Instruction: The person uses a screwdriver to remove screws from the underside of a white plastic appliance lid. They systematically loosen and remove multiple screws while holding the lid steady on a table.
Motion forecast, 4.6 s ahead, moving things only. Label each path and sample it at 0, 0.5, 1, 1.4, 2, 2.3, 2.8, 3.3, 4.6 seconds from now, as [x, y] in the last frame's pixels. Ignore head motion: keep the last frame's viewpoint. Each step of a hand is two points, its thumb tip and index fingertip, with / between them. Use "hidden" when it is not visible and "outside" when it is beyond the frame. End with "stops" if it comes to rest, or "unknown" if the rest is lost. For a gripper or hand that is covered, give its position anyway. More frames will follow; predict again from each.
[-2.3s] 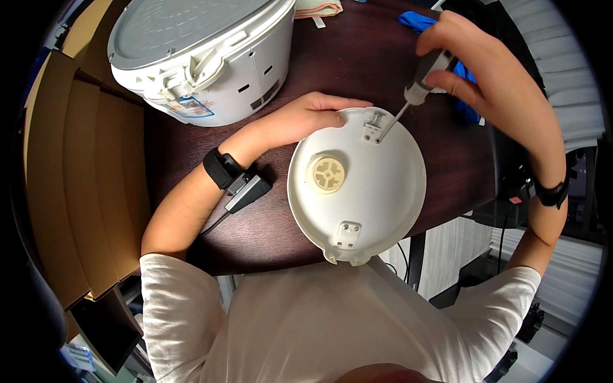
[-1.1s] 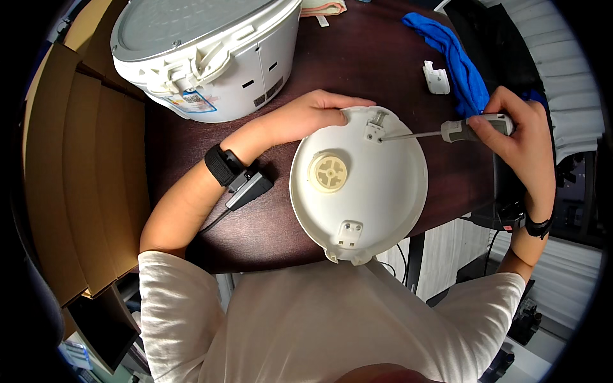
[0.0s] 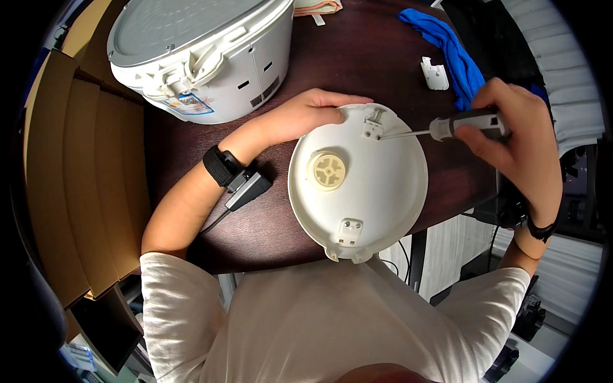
round white plastic appliance lid: [358, 181] [358, 181] [358, 181] [358, 181] [359, 181] [359, 181] [356, 192] [379, 124] [374, 67]
gray-handled screwdriver: [442, 129] [449, 134] [440, 119] [446, 128] [445, 126] [450, 142] [454, 152] [444, 119] [430, 119]
right hand: [467, 131]/[484, 112] [474, 124]/[496, 124] [467, 128]/[478, 95] [466, 119]/[491, 116] [474, 96]/[492, 117] [469, 139]/[498, 145] [477, 158]/[493, 168] [466, 134]/[478, 138] [436, 149]/[443, 135]

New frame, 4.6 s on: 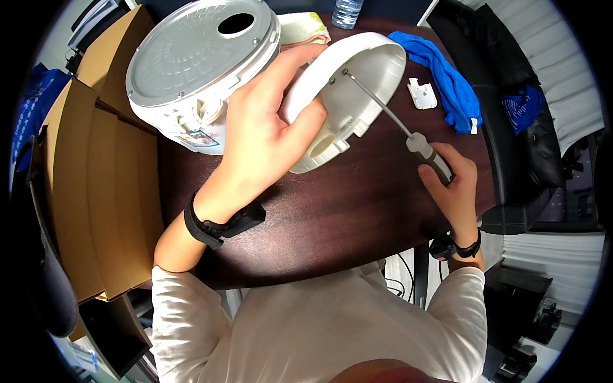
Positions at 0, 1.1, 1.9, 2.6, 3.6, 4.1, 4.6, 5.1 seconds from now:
round white plastic appliance lid: [347, 99] [343, 125] [377, 137] [350, 99] [360, 68] [362, 68] [368, 69] [375, 73]
gray-handled screwdriver: [412, 138] [415, 118] [435, 106] [424, 105] [397, 149] [397, 154] [399, 155] [400, 148]
left hand: [309, 96]/[320, 54] [310, 88]/[313, 58] [339, 104]/[353, 128] [317, 96]/[316, 73] [322, 73]/[315, 51] [322, 74]/[315, 50] [332, 81]/[324, 56] [336, 80]/[334, 57]
right hand: [420, 165]/[426, 151] [421, 144]/[433, 127] [440, 122]/[425, 123] [426, 126]/[429, 115] [411, 160]/[401, 156] [410, 163]/[401, 160] [410, 165]/[402, 167] [409, 162]/[413, 149]

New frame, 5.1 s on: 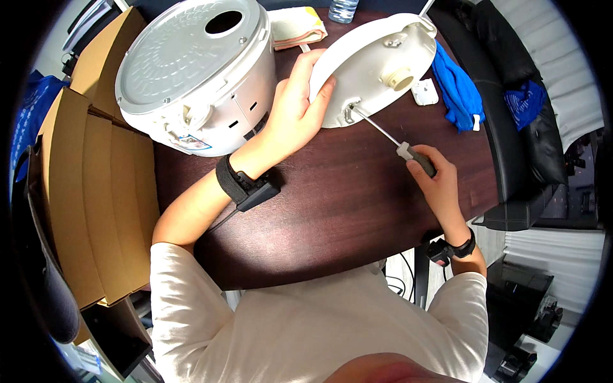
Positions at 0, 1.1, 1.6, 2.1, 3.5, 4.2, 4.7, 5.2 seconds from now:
round white plastic appliance lid: [373, 70] [363, 64] [363, 65] [361, 64] stops
gray-handled screwdriver: [400, 146] [396, 155] [391, 153] [391, 153] [391, 151] [391, 151] [393, 149] [410, 139]
left hand: [332, 78]/[330, 54] [324, 71]/[321, 48] [323, 72]/[321, 50] [323, 70]/[319, 48] stops
right hand: [410, 161]/[414, 148] [407, 165]/[394, 169] [407, 160]/[388, 169] [407, 159]/[389, 171] [411, 156]/[390, 173] [411, 155]/[392, 173] [404, 156]/[395, 168] [403, 153]/[402, 150]

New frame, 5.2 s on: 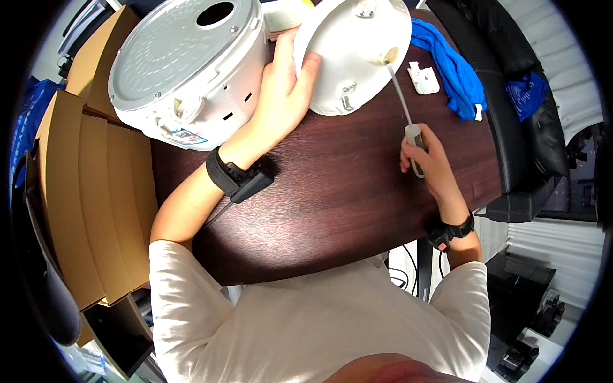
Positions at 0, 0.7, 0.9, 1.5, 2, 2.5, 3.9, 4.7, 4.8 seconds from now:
gray-handled screwdriver: [411, 127] [366, 86] [364, 87] [362, 84] [359, 85] [355, 85] [453, 76] [442, 91] [448, 86]
right hand: [404, 142]/[403, 139] [346, 88]/[348, 103] [345, 89]/[348, 104] [342, 91]/[346, 96] [345, 91]/[353, 97] [342, 92]/[352, 89] [441, 77]/[440, 83] [435, 96]/[438, 101] [438, 90]/[441, 95]

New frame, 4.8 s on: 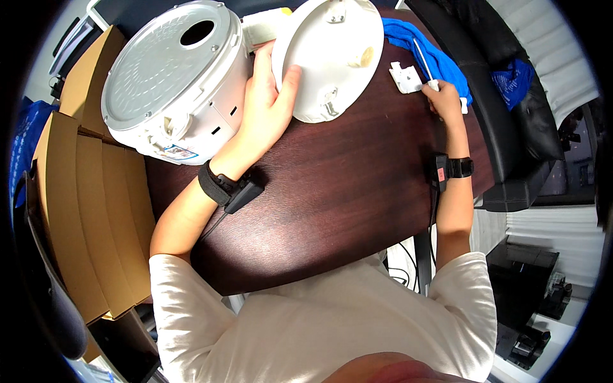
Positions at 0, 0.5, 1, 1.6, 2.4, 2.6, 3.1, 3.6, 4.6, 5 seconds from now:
gray-handled screwdriver: [432, 82] [423, 68] [426, 73] [431, 74] [424, 77] [428, 77] [429, 95] [381, 137] [389, 125] [386, 133]
right hand: [423, 87]/[425, 92] [413, 72]/[418, 77] [415, 76]/[421, 81] [419, 75]/[425, 76] [411, 79]/[420, 86] [415, 76]/[421, 85] [429, 112]/[424, 92] [391, 142]/[373, 144] [395, 130]/[393, 126] [401, 141]/[389, 127]

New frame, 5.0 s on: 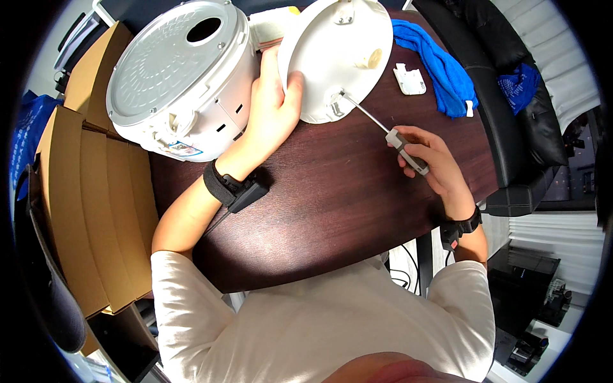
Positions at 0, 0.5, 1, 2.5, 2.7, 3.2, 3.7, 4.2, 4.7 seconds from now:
round white plastic appliance lid: [336, 59] [335, 60] [334, 60] [335, 63] [347, 68] [345, 66] [334, 62] stops
gray-handled screwdriver: [391, 135] [388, 139] [385, 137] [378, 145] [384, 142] [384, 142] [379, 143] [378, 144] [381, 140]
left hand: [299, 75]/[294, 51] [300, 74]/[295, 49] [298, 72]/[293, 49] [298, 78]/[290, 48] [312, 86]/[304, 53] [308, 83]/[301, 53] [299, 78]/[290, 48] stops
right hand: [406, 143]/[394, 129] [409, 145]/[392, 135] [406, 142]/[385, 140] [397, 157]/[383, 158] [406, 154]/[388, 152] [402, 148]/[387, 139] [396, 146]/[380, 153] [395, 146]/[380, 156] [394, 144]/[378, 144]

